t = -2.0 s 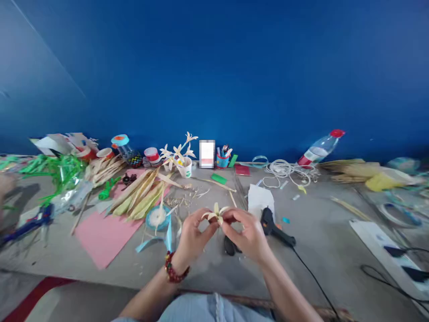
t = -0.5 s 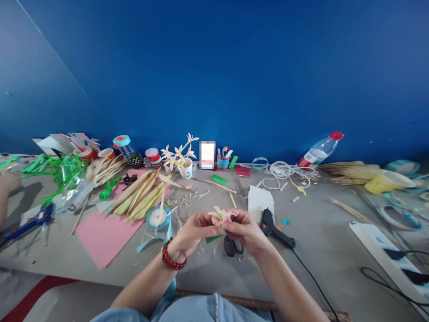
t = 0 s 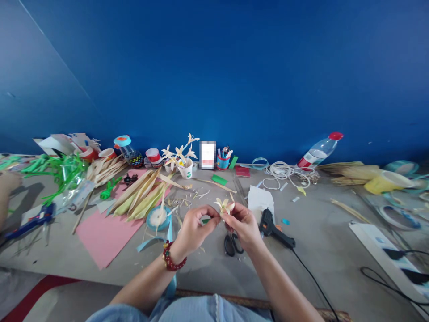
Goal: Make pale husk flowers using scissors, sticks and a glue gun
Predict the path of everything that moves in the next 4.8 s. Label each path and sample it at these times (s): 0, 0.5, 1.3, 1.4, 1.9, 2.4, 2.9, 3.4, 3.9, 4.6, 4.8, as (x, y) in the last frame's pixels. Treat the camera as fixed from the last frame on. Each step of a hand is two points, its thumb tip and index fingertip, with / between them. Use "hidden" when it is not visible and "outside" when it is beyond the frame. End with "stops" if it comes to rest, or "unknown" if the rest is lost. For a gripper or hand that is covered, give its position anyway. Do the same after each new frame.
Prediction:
left hand: (220, 217)/(220, 221) (224, 226)/(218, 226) (215, 217)/(219, 221) (216, 217)/(219, 222) (222, 218)/(221, 222) (219, 216)/(220, 220) (217, 218)/(218, 218) (221, 217)/(219, 218) stops

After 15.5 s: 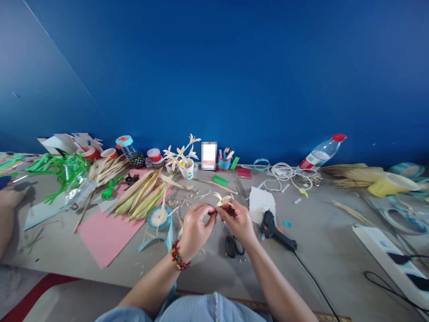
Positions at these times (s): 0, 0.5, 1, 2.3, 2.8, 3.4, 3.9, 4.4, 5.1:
pale husk flower with green-wrapped stem: (221, 200) (210, 198) (209, 197) (206, 200) (205, 201) (205, 206) (200, 198) (204, 203) (205, 203)
left hand: (215, 212)/(218, 216) (216, 211)/(214, 211) (215, 211)/(213, 213) (215, 211)/(216, 215) (214, 210)/(215, 214) (212, 213)/(215, 212) (209, 207)/(210, 208) (213, 210)/(213, 213) (214, 210)/(213, 214)
right hand: (218, 208)/(220, 212) (221, 208)/(220, 216) (218, 212)/(219, 217) (218, 214)/(219, 218) (219, 216)/(219, 217) (218, 213)/(220, 216) (217, 216)/(216, 219) (275, 232)/(274, 222) (282, 233)/(281, 224)

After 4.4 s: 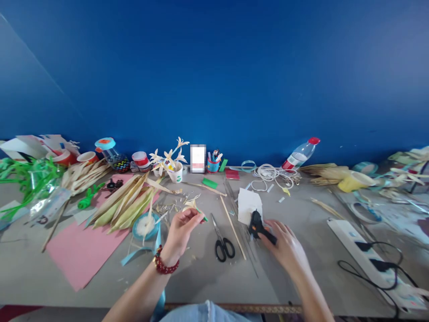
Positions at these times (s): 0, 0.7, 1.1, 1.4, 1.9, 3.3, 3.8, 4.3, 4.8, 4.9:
black hot glue gun: (259, 227) (264, 224) (269, 236) (230, 248) (222, 243) stops
right hand: (261, 231)/(261, 221) (268, 232)/(267, 223) (262, 242)/(259, 236) (225, 259)/(222, 250) (219, 253)/(218, 242) (221, 251)/(220, 246) stops

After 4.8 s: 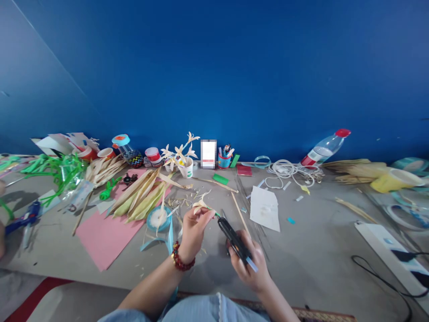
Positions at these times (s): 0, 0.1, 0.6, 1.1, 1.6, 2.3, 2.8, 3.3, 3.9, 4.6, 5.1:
pale husk flower with green-wrapped stem: (202, 205) (202, 205) (201, 206) (201, 206) (201, 206) (201, 206) (207, 208) (212, 211) (210, 212) (209, 214) (209, 218)
black hot glue gun: (235, 241) (233, 242) (231, 242) (231, 242) (233, 242) (271, 227) (276, 238) stops
left hand: (213, 211)/(214, 216) (213, 212)/(214, 216) (213, 211)/(214, 216) (213, 211)/(213, 216) (212, 211)/(213, 215) (212, 212)/(212, 217) (218, 215)/(214, 220) (225, 222)/(223, 228) (222, 219)/(217, 226) (221, 222)/(219, 227) (221, 224)/(221, 225)
right hand: (233, 248)/(231, 244) (232, 247)/(231, 243) (230, 249)/(230, 243) (231, 249)/(230, 244) (231, 252)/(231, 245) (272, 236)/(273, 228) (283, 241)/(278, 231) (233, 222)/(230, 232) (230, 228)/(227, 229) stops

